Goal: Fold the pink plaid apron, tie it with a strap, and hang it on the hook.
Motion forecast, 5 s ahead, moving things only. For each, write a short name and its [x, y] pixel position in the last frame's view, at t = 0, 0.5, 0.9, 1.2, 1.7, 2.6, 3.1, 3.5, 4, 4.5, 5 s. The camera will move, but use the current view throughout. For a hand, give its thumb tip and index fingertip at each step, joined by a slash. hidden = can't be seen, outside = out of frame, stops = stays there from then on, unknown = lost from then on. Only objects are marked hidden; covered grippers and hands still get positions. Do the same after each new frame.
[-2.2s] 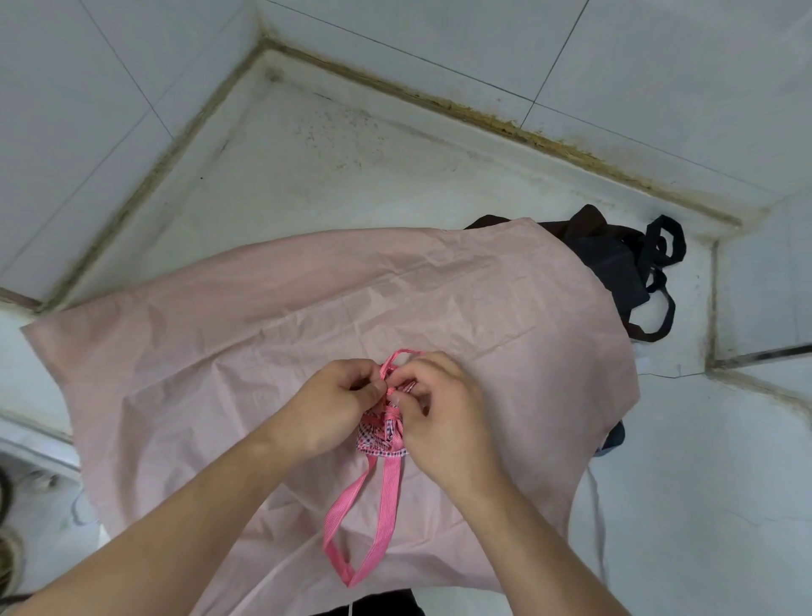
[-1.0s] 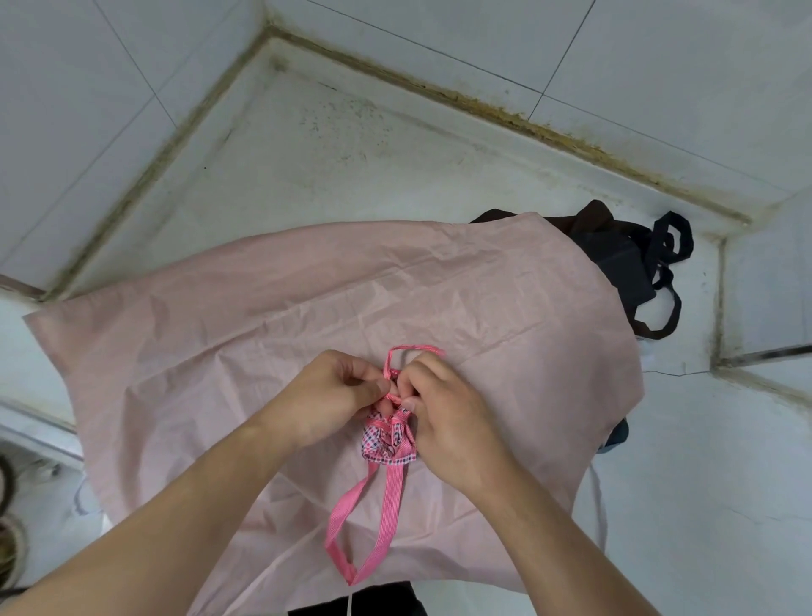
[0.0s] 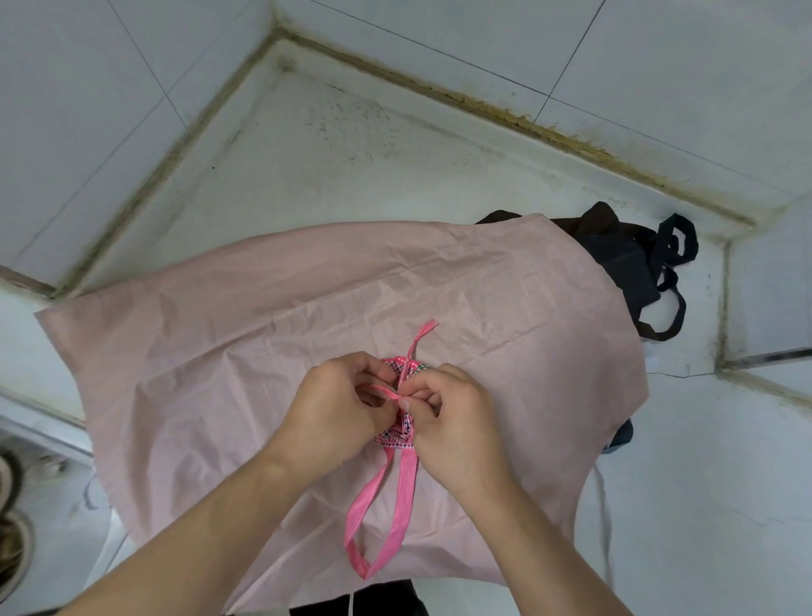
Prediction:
pink plaid apron: [398, 409] [395, 407] [394, 406] [396, 410] [400, 413] [405, 407] [403, 408] [406, 411] [396, 407] [412, 396] [529, 330]
left hand: [390, 413]/[395, 385] [387, 408]/[390, 383] [377, 393]/[388, 386] [382, 405]/[399, 387] [386, 396]/[405, 375] [393, 401]/[397, 407] [379, 399]/[373, 407] [390, 394]/[402, 384] [352, 416]/[367, 397] [372, 414]/[397, 409] [345, 407]/[308, 473]
right hand: [407, 403]/[397, 398] [406, 406]/[396, 402] [405, 400]/[392, 397] [411, 401]/[406, 413] [410, 398]/[407, 412] [410, 400]/[404, 409] [425, 405]/[429, 393] [427, 412]/[425, 402] [441, 416]/[430, 421] [397, 396]/[399, 402] [490, 360]/[488, 333]

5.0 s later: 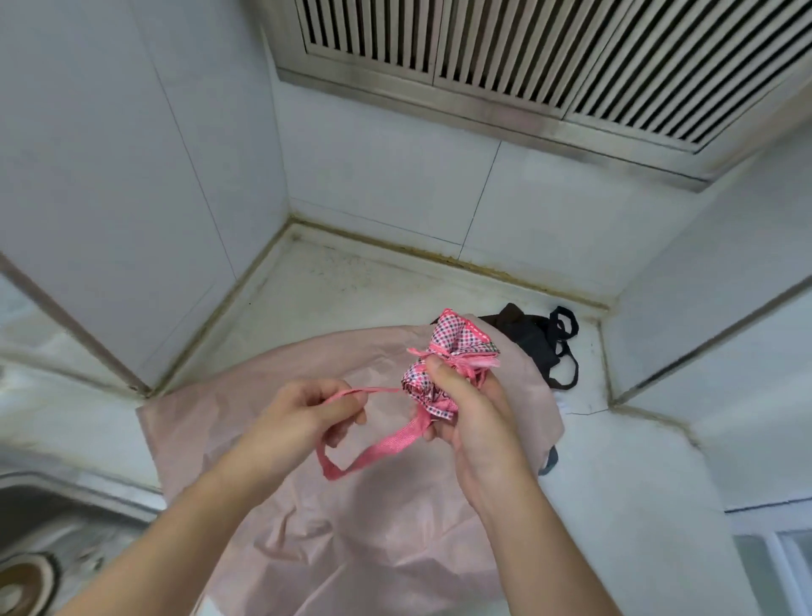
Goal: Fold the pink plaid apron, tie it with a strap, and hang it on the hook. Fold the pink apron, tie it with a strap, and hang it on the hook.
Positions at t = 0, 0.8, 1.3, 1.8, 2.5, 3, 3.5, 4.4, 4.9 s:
plain pink apron with blue straps: [368, 483] [368, 483] [368, 483] [368, 483] [368, 483] [368, 483] [368, 483] [430, 432] [539, 340]

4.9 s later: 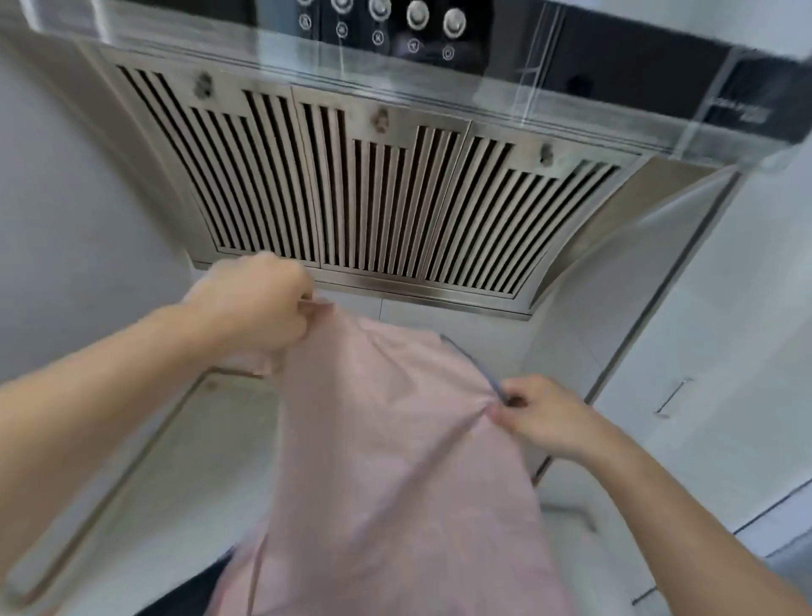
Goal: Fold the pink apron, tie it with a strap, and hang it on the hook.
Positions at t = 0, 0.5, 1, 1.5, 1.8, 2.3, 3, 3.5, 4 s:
plain pink apron with blue straps: [400, 476] [365, 480] [405, 461] [366, 479] [365, 432] [373, 442] [391, 528] [365, 418] [420, 519]
left hand: [308, 297]/[292, 307] [247, 450]/[237, 436] [363, 366]/[363, 383] [278, 431]/[258, 420] [254, 338]/[269, 343] [260, 330]/[258, 347] [244, 427]/[236, 447] [255, 223]/[245, 253] [258, 542]/[240, 530]
right hand: [488, 409]/[510, 421] [475, 371]/[470, 380] [523, 409]/[512, 408] [542, 429]/[525, 427] [562, 356]/[547, 360] [565, 350]/[537, 358] [570, 465]/[578, 472] [574, 300]/[546, 301] [599, 551]/[601, 558]

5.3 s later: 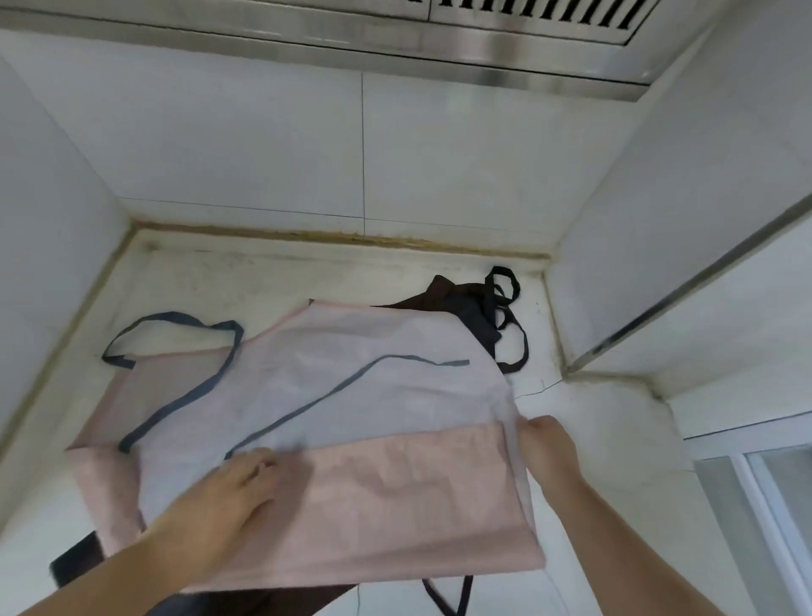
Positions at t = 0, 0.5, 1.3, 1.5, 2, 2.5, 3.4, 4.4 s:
plain pink apron with blue straps: [336, 445] [344, 426] [360, 423] [349, 423] [384, 417] [369, 424] [364, 402] [386, 346]
left hand: [267, 487]/[274, 480] [326, 501]/[350, 450] [408, 477]/[431, 419] [405, 472]/[421, 423] [244, 436]/[256, 425] [207, 533]/[191, 531] [293, 412]/[300, 424] [333, 326]/[331, 291]
right hand: [524, 422]/[528, 443] [493, 386]/[502, 400] [542, 363]/[539, 364] [477, 388]/[482, 376] [529, 427]/[523, 416] [404, 491]/[398, 443] [520, 400]/[518, 385] [532, 374]/[545, 330]

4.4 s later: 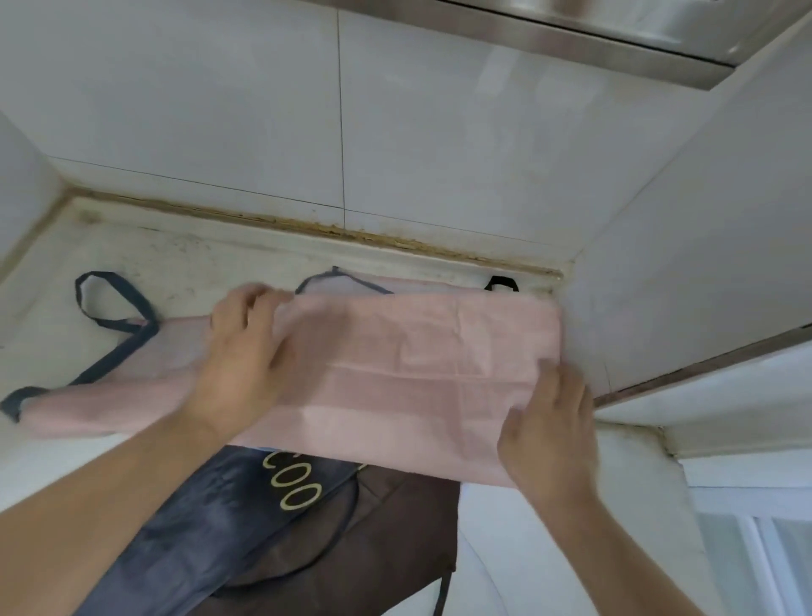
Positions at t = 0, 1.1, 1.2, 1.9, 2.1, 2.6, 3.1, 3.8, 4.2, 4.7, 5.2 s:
plain pink apron with blue straps: [349, 375] [304, 556] [306, 557] [355, 523] [355, 524] [358, 510] [353, 508] [344, 503] [317, 532] [301, 524] [322, 518]
left hand: [285, 344]/[286, 301] [226, 531]/[213, 521] [241, 495]/[230, 470] [318, 330]/[323, 350] [293, 293]/[300, 287] [283, 431]/[269, 440] [305, 478]/[316, 444] [224, 480]/[217, 435] [152, 489]/[154, 474] [106, 495]/[124, 473] [184, 507]/[185, 449]
right hand: [525, 423]/[547, 371] [475, 575]/[456, 551] [465, 513]/[445, 465] [465, 489]/[467, 462] [493, 480]/[502, 459] [523, 430]/[528, 429] [438, 518]/[443, 465] [424, 457]/[425, 421] [347, 396]/[343, 395] [332, 414]/[342, 373] [461, 522]/[462, 468]

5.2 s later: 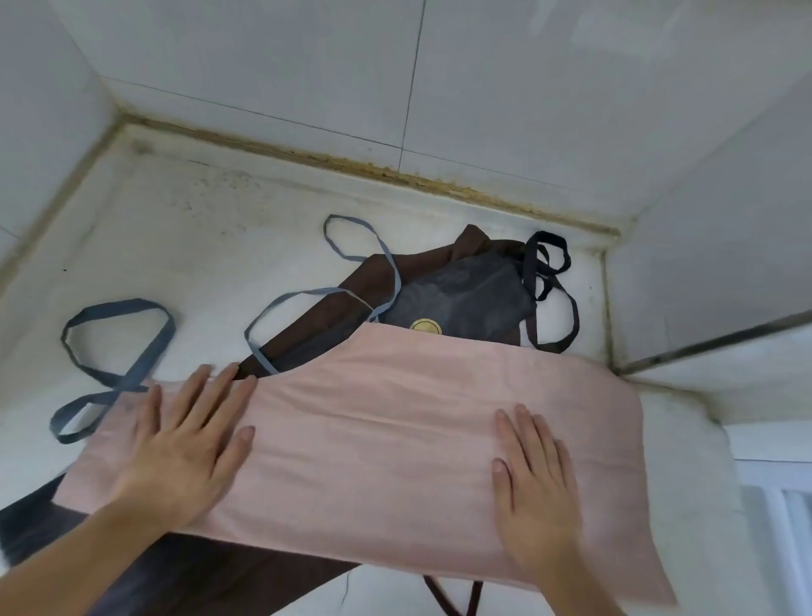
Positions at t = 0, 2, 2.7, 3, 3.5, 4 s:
plain pink apron with blue straps: [374, 451] [386, 445] [388, 413] [395, 421] [386, 417] [384, 420]
left hand: [246, 429]/[244, 377] [173, 365]/[191, 365] [294, 403]/[328, 362] [379, 432]/[384, 386] [186, 440]/[214, 390] [251, 448]/[261, 392]
right hand: [507, 466]/[509, 416] [621, 469]/[606, 460] [553, 419]/[557, 376] [476, 457]/[475, 408] [497, 459]/[496, 415] [421, 460]/[422, 409]

